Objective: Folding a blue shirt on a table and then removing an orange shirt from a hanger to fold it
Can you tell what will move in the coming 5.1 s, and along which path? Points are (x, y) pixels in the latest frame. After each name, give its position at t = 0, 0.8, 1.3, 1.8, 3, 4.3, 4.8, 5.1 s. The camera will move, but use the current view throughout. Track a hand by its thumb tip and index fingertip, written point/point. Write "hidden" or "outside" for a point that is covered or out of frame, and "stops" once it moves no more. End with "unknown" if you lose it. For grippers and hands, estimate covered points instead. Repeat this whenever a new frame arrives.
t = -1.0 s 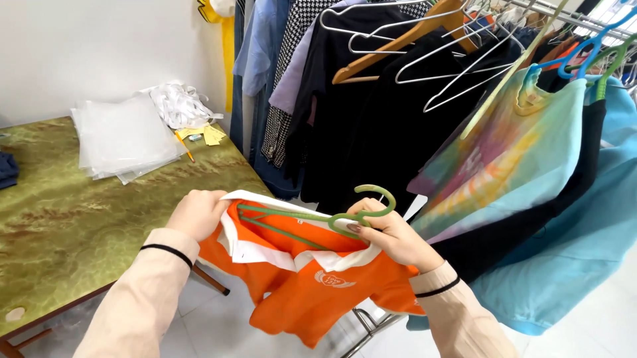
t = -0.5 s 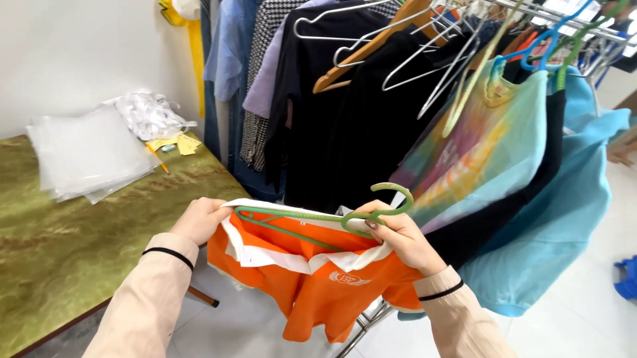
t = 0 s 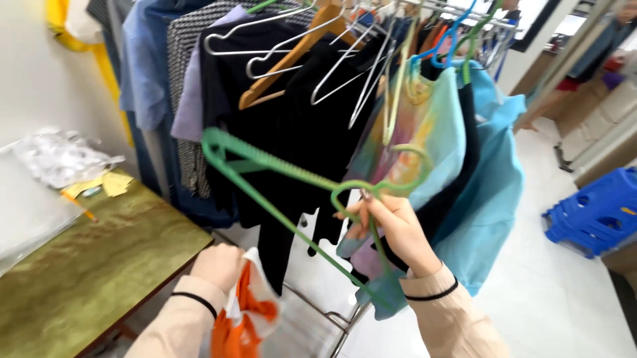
orange polo shirt with white collar: (244, 313) (295, 267) (315, 243) (305, 230) (275, 270) outside outside outside
green plastic hanger: (323, 209) (408, 208) (425, 137) (417, 83) (383, 84) hidden hidden hidden
left hand: (244, 256)/(239, 262) (283, 228)/(277, 240) (310, 215)/(305, 225) (303, 215)/(300, 221) (276, 205)/(271, 216) outside outside outside
right hand: (364, 196)/(367, 228) (417, 163)/(409, 195) (433, 72)/(429, 109) (435, 24)/(442, 42) (390, 94)/(395, 91) outside outside outside

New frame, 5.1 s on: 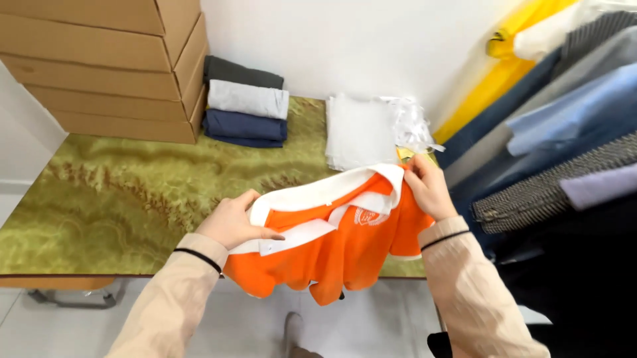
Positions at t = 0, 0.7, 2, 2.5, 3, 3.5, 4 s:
orange polo shirt with white collar: (328, 239) (274, 173) (247, 216) (248, 205) (268, 171) (264, 175) (262, 177)
left hand: (280, 241)/(263, 209) (192, 168)/(184, 173) (255, 173)/(262, 172) (247, 158)/(246, 154) (252, 143)/(244, 128) (242, 196)/(232, 181) (252, 225)/(246, 207)
right hand: (407, 172)/(407, 172) (276, 75)/(279, 73) (336, 230)/(342, 225) (354, 191)/(357, 193) (350, 138)/(357, 131) (357, 196)/(364, 193) (353, 189)/(364, 195)

